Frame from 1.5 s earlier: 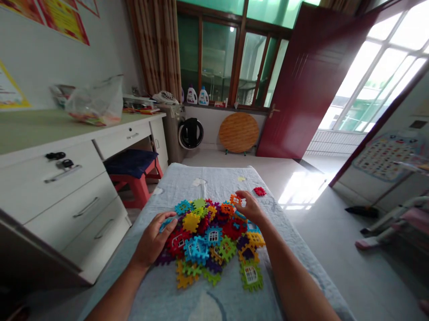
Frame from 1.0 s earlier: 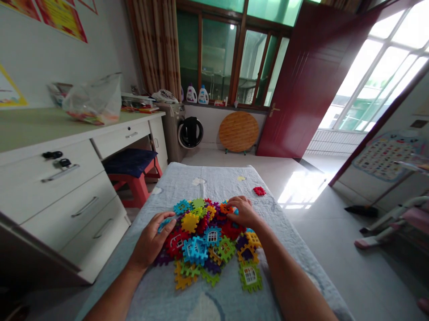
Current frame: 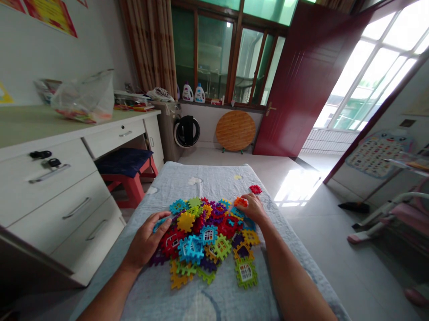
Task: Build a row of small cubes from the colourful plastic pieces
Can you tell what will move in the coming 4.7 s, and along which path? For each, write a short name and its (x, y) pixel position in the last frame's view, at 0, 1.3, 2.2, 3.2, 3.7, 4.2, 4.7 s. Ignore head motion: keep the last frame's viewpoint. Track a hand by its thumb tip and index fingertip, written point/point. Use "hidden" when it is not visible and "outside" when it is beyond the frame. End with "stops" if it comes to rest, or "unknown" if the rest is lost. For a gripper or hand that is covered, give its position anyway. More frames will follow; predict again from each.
stack of small orange plastic pieces: (241, 203) (242, 202) (243, 190) hidden (243, 189) stops
right hand: (239, 206)/(241, 199) (242, 206)/(244, 196) (243, 198)/(242, 182) unknown

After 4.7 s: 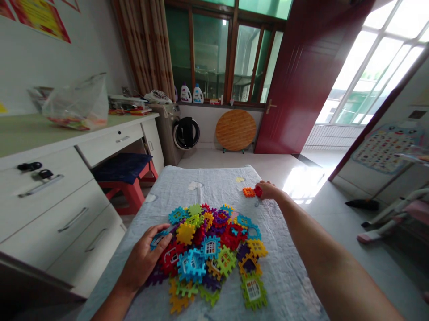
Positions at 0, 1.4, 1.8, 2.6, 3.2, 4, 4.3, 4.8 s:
left hand: (169, 235)/(169, 226) (169, 235)/(169, 226) (169, 235)/(169, 227) (168, 235)/(168, 226) (169, 235)/(169, 227) (168, 235)/(169, 226) (174, 241)/(176, 228) (181, 218)/(181, 211)
right hand: (261, 198)/(256, 191) (262, 197)/(255, 191) (254, 196)/(248, 184) (259, 190)/(253, 180) (262, 196)/(256, 190) (250, 198)/(244, 188) (219, 209)/(219, 202) (231, 216)/(226, 212)

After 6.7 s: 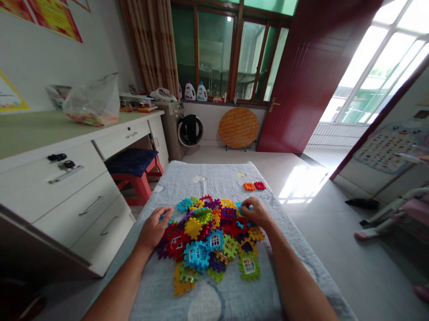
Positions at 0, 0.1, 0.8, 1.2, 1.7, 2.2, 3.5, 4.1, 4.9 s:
stack of small blue plastic pieces: (240, 206) (242, 204) (255, 203) (253, 200) (255, 201) (254, 201) (255, 200) (253, 200) (236, 187)
right hand: (242, 208)/(242, 209) (244, 205)/(244, 207) (261, 204)/(257, 197) (251, 214)/(245, 210) (260, 198)/(257, 193) (250, 204)/(256, 193) (252, 204)/(259, 193) (259, 209)/(248, 196) (240, 194)/(234, 183)

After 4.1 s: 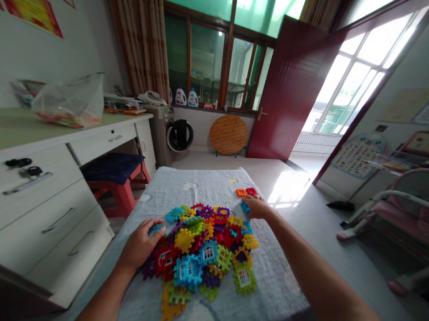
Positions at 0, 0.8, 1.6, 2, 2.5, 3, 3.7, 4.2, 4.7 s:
stack of small blue plastic pieces: (245, 207) (228, 194) stops
right hand: (252, 215)/(241, 202) (233, 200)/(226, 189) (232, 201)/(225, 193) (231, 198)/(224, 189) (231, 198)/(224, 191) (231, 200)/(225, 191) (233, 196)/(225, 184) (241, 200)/(238, 193) (241, 200)/(236, 191)

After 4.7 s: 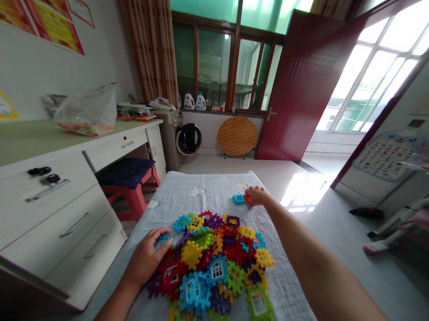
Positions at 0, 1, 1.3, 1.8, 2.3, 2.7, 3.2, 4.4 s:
left hand: (171, 239)/(170, 232) (171, 239)/(171, 232) (171, 239)/(170, 232) (171, 239)/(170, 232) (171, 239)/(170, 233) (171, 237)/(171, 232) (170, 235)/(173, 225) (199, 276)/(201, 246)
right hand: (251, 207)/(246, 197) (265, 204)/(258, 196) (253, 206)/(246, 192) (252, 205)/(246, 195) (241, 207)/(235, 198) (223, 207)/(219, 195) (185, 243)/(183, 229) (227, 225)/(223, 224)

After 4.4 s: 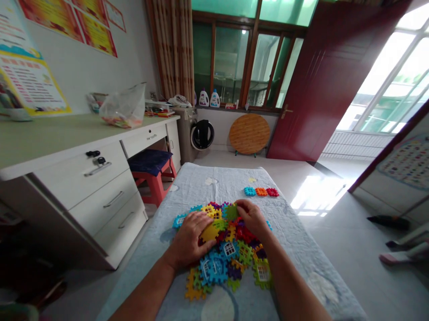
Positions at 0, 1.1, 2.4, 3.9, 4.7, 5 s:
stack of small green plastic pieces: (231, 212) hidden (235, 209) (236, 210) (237, 187) (236, 192)
left hand: (214, 244)/(215, 222) (192, 216)/(195, 211) (189, 213)/(189, 211) stops
right hand: (238, 208)/(234, 207) (228, 227)/(220, 222) (245, 214)/(235, 207) (238, 218)/(234, 200) (239, 193)/(236, 180) (237, 197)/(232, 183)

